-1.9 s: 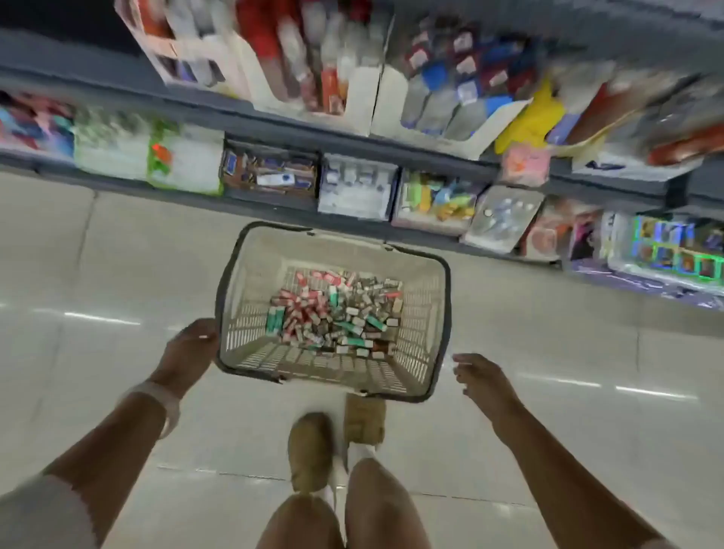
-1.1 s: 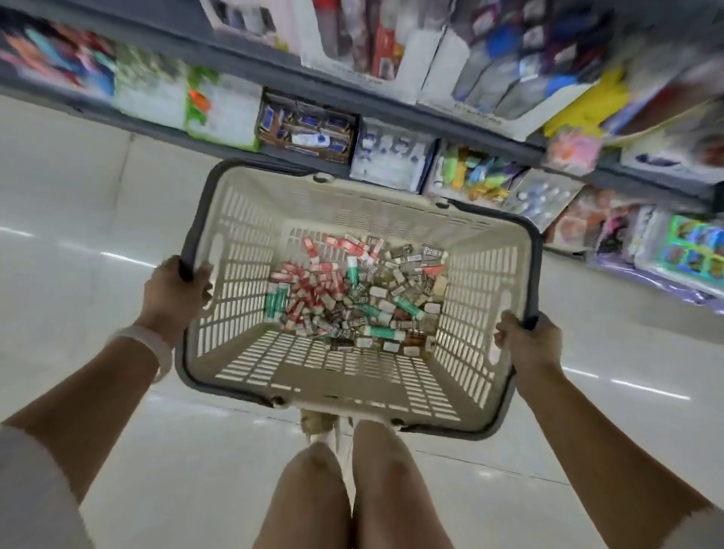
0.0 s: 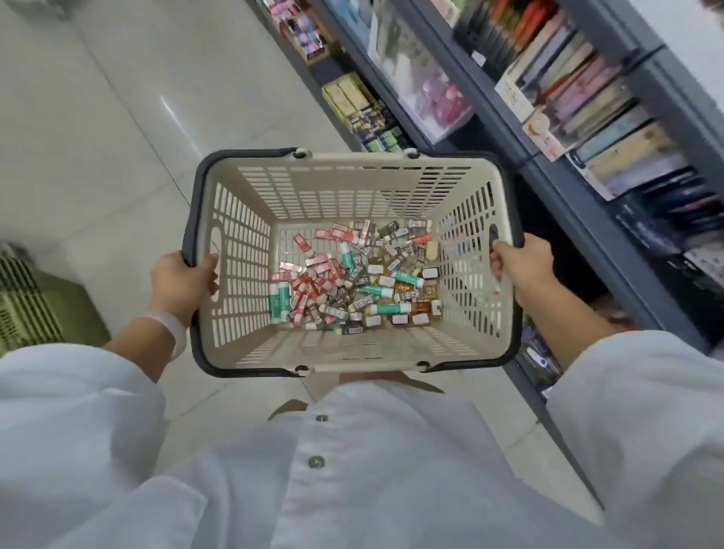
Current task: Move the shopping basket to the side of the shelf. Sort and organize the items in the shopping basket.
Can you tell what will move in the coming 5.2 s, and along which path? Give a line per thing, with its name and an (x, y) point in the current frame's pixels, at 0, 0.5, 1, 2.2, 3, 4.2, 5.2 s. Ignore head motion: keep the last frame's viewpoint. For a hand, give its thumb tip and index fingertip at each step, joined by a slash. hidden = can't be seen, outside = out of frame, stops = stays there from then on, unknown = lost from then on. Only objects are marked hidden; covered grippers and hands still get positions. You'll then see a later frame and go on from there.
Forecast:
beige shopping basket: (356, 265) (173, 21) outside outside outside outside outside
left hand: (212, 252)/(212, 269) (22, 36)/(27, 51) outside outside outside outside outside
right hand: (497, 245)/(495, 247) outside outside outside outside outside outside

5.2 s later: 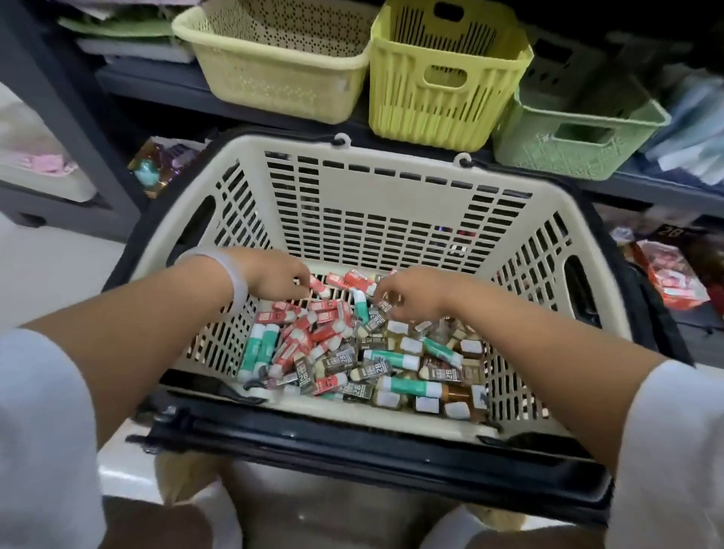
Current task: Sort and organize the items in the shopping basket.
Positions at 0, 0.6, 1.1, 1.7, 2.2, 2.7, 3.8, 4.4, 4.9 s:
red and white eraser: hidden hidden hidden hidden hidden (309, 246) (293, 249) stops
red and white eraser: hidden hidden hidden hidden hidden hidden (343, 270) (313, 257) (301, 253)
left hand: (311, 290)/(311, 282) (298, 339)/(318, 327) (265, 345)/(267, 350) (286, 292)/(305, 286) (289, 288)/(290, 281) (277, 288)/(282, 295) (283, 298)/(301, 291) (277, 290)/(292, 286) (286, 324)/(296, 324)
right hand: (383, 310)/(368, 295) (353, 329)/(336, 308) (394, 414)/(379, 413) (354, 328)/(358, 337) (341, 313)/(324, 289) (306, 268)/(316, 279) (353, 300)/(335, 291) (309, 285)/(321, 279) (319, 333)/(320, 320)

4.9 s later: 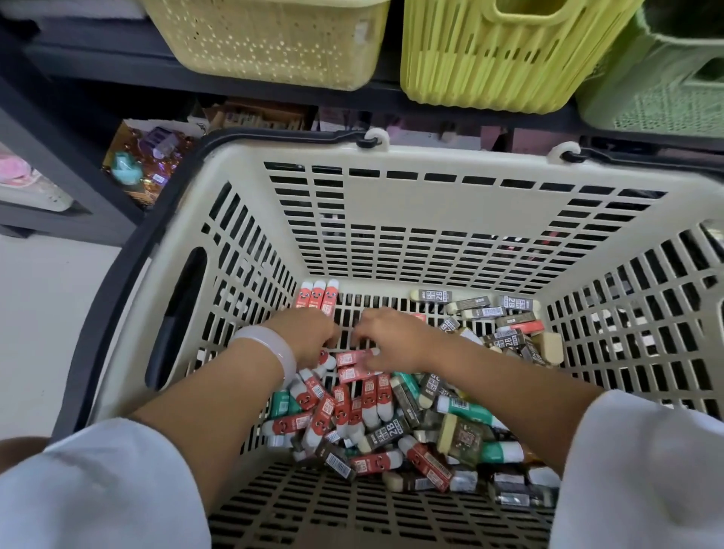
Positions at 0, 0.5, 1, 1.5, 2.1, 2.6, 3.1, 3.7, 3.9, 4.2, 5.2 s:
red and white eraser: (352, 358) (351, 361) (357, 297) (340, 297) stops
red and white eraser: (355, 374) (355, 374) (355, 374) (355, 374) (347, 369) (371, 293) (363, 296) (354, 299) stops
red and white eraser: hidden (322, 359) (330, 332) (325, 343) (330, 304) (332, 291) (348, 309) (366, 293) (366, 303) stops
red and white eraser: hidden (317, 372) (322, 348) (317, 358) (320, 326) (331, 312) (340, 297) (358, 318) (359, 315) (364, 312) (379, 304)
red and white eraser: (417, 326) (417, 326) (417, 326) (417, 326) (417, 326) hidden hidden hidden hidden hidden (415, 347)
left hand: (314, 352)/(326, 348) (303, 365)/(306, 361) (331, 344)/(318, 346) (316, 350)/(312, 340) (332, 316)/(317, 324) (334, 304)/(324, 310) (348, 310)/(347, 309) (362, 326)/(357, 335) (363, 324)/(359, 325) (363, 332)/(361, 332) (358, 363)/(366, 360)
right hand: (355, 362)/(352, 341) (353, 369)/(349, 344) (357, 287)/(372, 293) (342, 287)/(347, 289) (345, 370)/(336, 345) (371, 294)/(382, 310) (354, 296)/(361, 286) (379, 297)/(373, 292) (382, 288)/(371, 287) (367, 293)/(373, 289) (412, 334)/(402, 325)

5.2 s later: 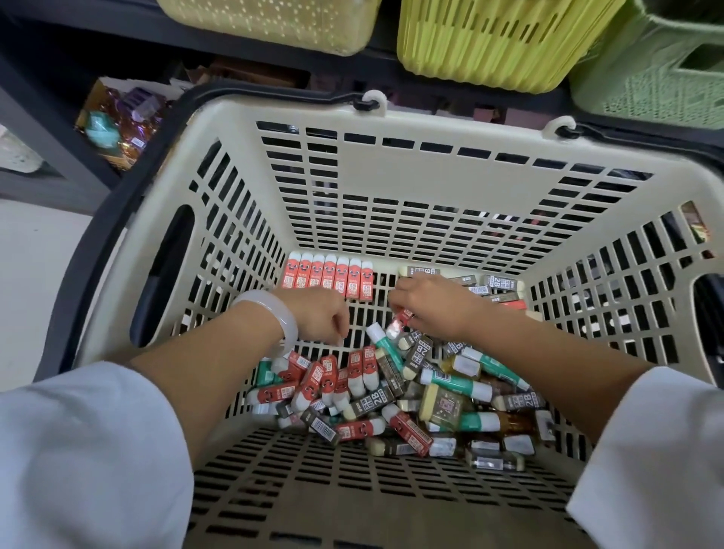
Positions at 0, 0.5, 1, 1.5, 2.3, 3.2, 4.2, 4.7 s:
red and white eraser: (399, 323) (387, 285) (377, 281) stops
red and white eraser: (355, 372) (355, 372) (355, 372) (366, 316) (385, 281) stops
red and white eraser: (328, 379) (328, 390) (324, 345) (334, 313) hidden (401, 298) (405, 289) (399, 287)
red and white eraser: hidden hidden hidden (307, 334) hidden hidden (315, 343) (339, 341)
left hand: (343, 337)/(350, 335) (335, 388)/(337, 370) (324, 337)/(327, 326) (336, 310)/(332, 304) (381, 289)/(380, 285) (391, 325)/(410, 307) (302, 350)/(313, 337) (314, 331)/(317, 324)
right hand: (397, 311)/(388, 302) (388, 284)/(395, 287) (352, 362)/(341, 353) (376, 317)/(362, 303) (383, 278)/(386, 270) (409, 279)/(415, 277) (414, 297)/(410, 279) (417, 288)/(411, 278)

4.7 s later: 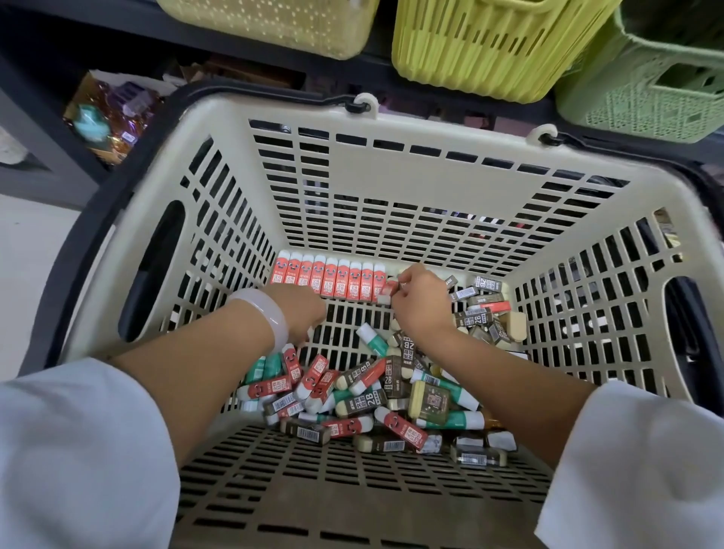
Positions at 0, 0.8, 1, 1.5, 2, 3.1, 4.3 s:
red and white eraser: (329, 340) (370, 338) (372, 336) (373, 333) (377, 318) (436, 292) (429, 289)
dark brown 2B eraser: hidden hidden hidden (414, 315) (413, 324) (418, 289) (418, 289)
left hand: (304, 330)/(307, 323) (377, 341)/(378, 334) (377, 340)/(373, 331) (377, 336)/(377, 327) (375, 320)/(380, 306) (401, 345)/(415, 335) (381, 326)/(384, 313)
right hand: (406, 289)/(401, 279) (390, 304)/(398, 290) (398, 297)/(400, 289) (421, 318)/(412, 299) (412, 321)/(416, 314) (440, 285)/(444, 291) (440, 291)/(440, 266)

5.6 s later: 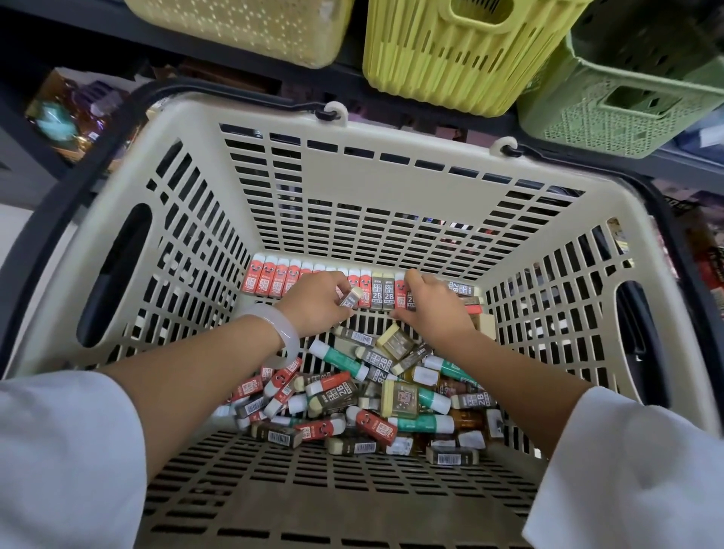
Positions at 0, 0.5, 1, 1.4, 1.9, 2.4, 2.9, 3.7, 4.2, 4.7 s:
dark brown 2B eraser: hidden (440, 311) (423, 293) stops
dark brown 2B eraser: (352, 298) (357, 298) (363, 291) (369, 298) (370, 294) (373, 300) (364, 289) (365, 298) (412, 284) (446, 297)
dark brown 2B eraser: hidden hidden hidden (451, 305) (457, 316) (388, 306) (447, 294) (437, 300) stops
left hand: (350, 306)/(351, 292) (356, 306)/(356, 298) (363, 298)/(357, 291) (363, 303)/(361, 299) (367, 299)/(365, 287) (398, 285)/(399, 294) (383, 290)/(357, 282) (381, 304)/(366, 298) (376, 275)/(363, 278) (376, 285)/(370, 298)
right hand: (388, 308)/(405, 287) (444, 311)/(430, 292) (424, 290)/(432, 298) (461, 296)/(453, 277) (452, 324)/(455, 308) (391, 289)/(385, 287) (456, 287)/(471, 294) (444, 290)/(441, 300) (426, 288)/(423, 288) (453, 302)/(449, 302)

